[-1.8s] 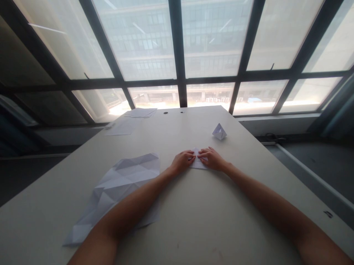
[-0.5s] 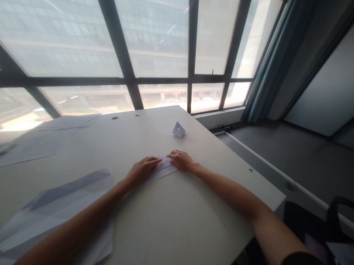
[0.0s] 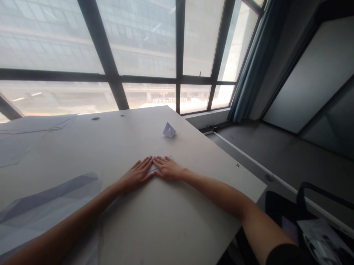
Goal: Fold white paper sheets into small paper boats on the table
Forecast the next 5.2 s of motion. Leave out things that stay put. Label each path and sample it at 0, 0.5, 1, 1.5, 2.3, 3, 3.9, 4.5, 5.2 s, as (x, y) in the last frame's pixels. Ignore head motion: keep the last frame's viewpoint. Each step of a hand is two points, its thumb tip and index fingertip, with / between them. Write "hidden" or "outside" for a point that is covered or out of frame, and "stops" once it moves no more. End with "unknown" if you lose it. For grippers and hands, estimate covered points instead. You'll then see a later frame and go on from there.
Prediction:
white origami paper (boat): (154, 166) (155, 168) (151, 164) (148, 163) (144, 165) (139, 161) (146, 163) stops
left hand: (154, 174)/(155, 160) (150, 179)/(151, 162) (143, 169)/(147, 165) (138, 173)/(144, 163) (134, 168)/(131, 158) (124, 158)/(126, 157) (135, 168)/(136, 167) (137, 170)/(141, 167) (136, 170)/(137, 172)
right hand: (153, 174)/(151, 161) (161, 173)/(157, 159) (160, 162)/(157, 164) (161, 165)/(150, 162) (148, 169)/(151, 153) (149, 159)/(150, 161) (152, 160)/(154, 162) stops

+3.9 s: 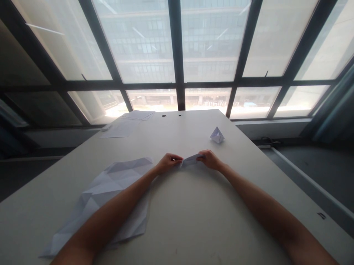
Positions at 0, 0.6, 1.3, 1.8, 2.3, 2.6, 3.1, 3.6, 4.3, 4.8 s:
white origami paper (boat): (192, 160) (191, 160) (192, 158) (191, 156) (191, 155) (194, 155) (193, 154) (194, 155) (192, 151) (191, 148)
left hand: (183, 161)/(184, 161) (185, 164)/(188, 162) (184, 164)/(184, 165) (182, 156)/(180, 153) (182, 155)/(182, 157) (180, 158)/(181, 159) (180, 158)/(180, 161) (180, 157)/(181, 161) (180, 154)/(180, 158) (180, 152)/(180, 155)
right hand: (197, 159)/(199, 161) (197, 159)/(198, 162) (197, 158)/(198, 160) (198, 156)/(199, 158) (197, 156)/(198, 158) (206, 147)/(205, 153) (206, 159)/(208, 160) (206, 159)/(207, 160) (207, 153)/(207, 152) (205, 152)/(204, 147)

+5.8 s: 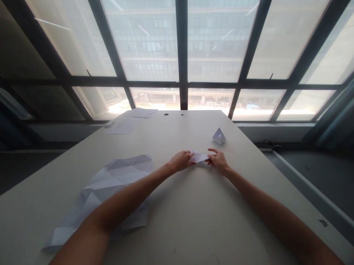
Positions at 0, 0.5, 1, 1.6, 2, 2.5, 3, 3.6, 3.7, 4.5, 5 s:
white origami paper (boat): (199, 158) (199, 156) (195, 151) (195, 154) (198, 159) (195, 161) (195, 162) (196, 162) (196, 162) (194, 157) (193, 155)
left hand: (196, 164)/(194, 159) (190, 157)/(192, 157) (189, 150)/(193, 147) (193, 154)/(191, 147) (196, 166)/(199, 162) (194, 155)/(194, 158) (189, 155)/(193, 149) (194, 171)/(197, 155) (194, 171)/(197, 156) (191, 151)/(190, 150) (186, 145)/(189, 148)
right hand: (208, 156)/(207, 150) (205, 152)/(205, 149) (197, 152)/(194, 152) (201, 154)/(198, 148) (203, 158)/(199, 154) (200, 158)/(199, 159) (203, 157)/(200, 152) (196, 170)/(195, 156) (196, 170)/(195, 157) (199, 155)/(199, 161) (199, 156)/(196, 158)

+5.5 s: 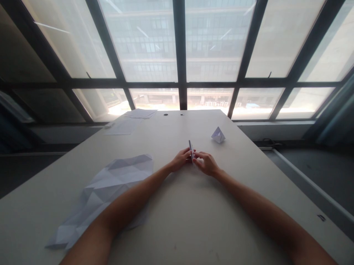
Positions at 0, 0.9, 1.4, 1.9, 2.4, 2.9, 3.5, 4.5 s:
white origami paper (boat): (191, 152) (194, 155) (195, 157) (194, 147) (187, 147) (192, 153) (196, 157) (193, 150)
left hand: (193, 151)/(196, 151) (196, 156)/(196, 147) (194, 151)/(196, 157) (180, 141)/(182, 143) (190, 149)/(191, 148) (192, 153)/(194, 152) (196, 155)/(195, 155) (190, 149)/(187, 144)
right hand: (193, 160)/(191, 155) (199, 154)/(196, 150) (198, 151)/(197, 155) (206, 147)/(206, 151) (193, 159)/(196, 161) (199, 149)/(199, 147) (200, 155)/(201, 157) (196, 147)/(198, 152)

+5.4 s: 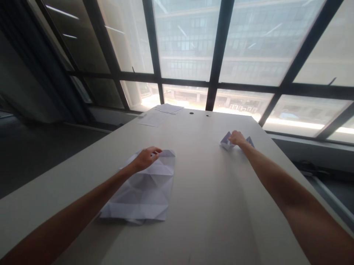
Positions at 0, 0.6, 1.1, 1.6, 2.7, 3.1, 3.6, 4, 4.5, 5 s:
creased white paper sheet: (146, 182) (146, 183) (170, 179) (208, 182) (219, 179) (215, 178) (212, 185) (223, 170) (217, 172) (218, 179)
left hand: (161, 155)/(163, 153) (156, 167)/(160, 163) (169, 171)/(174, 159) (206, 190)/(210, 167) (210, 184)/(211, 168) (209, 183)/(204, 161) (207, 167)/(203, 168) (217, 151)/(218, 145) (205, 167)/(201, 149) (210, 192)/(217, 171)
right hand: (228, 137)/(230, 137) (178, 151)/(179, 147) (194, 151)/(194, 144) (222, 164)/(222, 155) (226, 171)/(231, 159) (220, 178)/(228, 166) (223, 175)/(223, 164) (215, 167)/(213, 156) (229, 170)/(225, 168) (216, 189)/(215, 168)

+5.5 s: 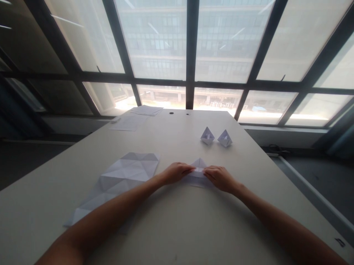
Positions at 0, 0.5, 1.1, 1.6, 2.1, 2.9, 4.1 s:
creased white paper sheet: (199, 173) (198, 174) (198, 171) (198, 166) (199, 160) (195, 150) (198, 169)
left hand: (192, 172)/(197, 170) (194, 184)/(199, 169) (193, 171)/(194, 172) (185, 163)/(182, 167) (184, 158)/(184, 160) (191, 155)/(181, 141) (197, 166)/(202, 162)
right hand: (205, 173)/(201, 175) (202, 182)/(199, 171) (205, 176)/(202, 172) (210, 167)/(208, 165) (214, 157)/(216, 154) (207, 165)/(204, 169) (203, 168)/(202, 172)

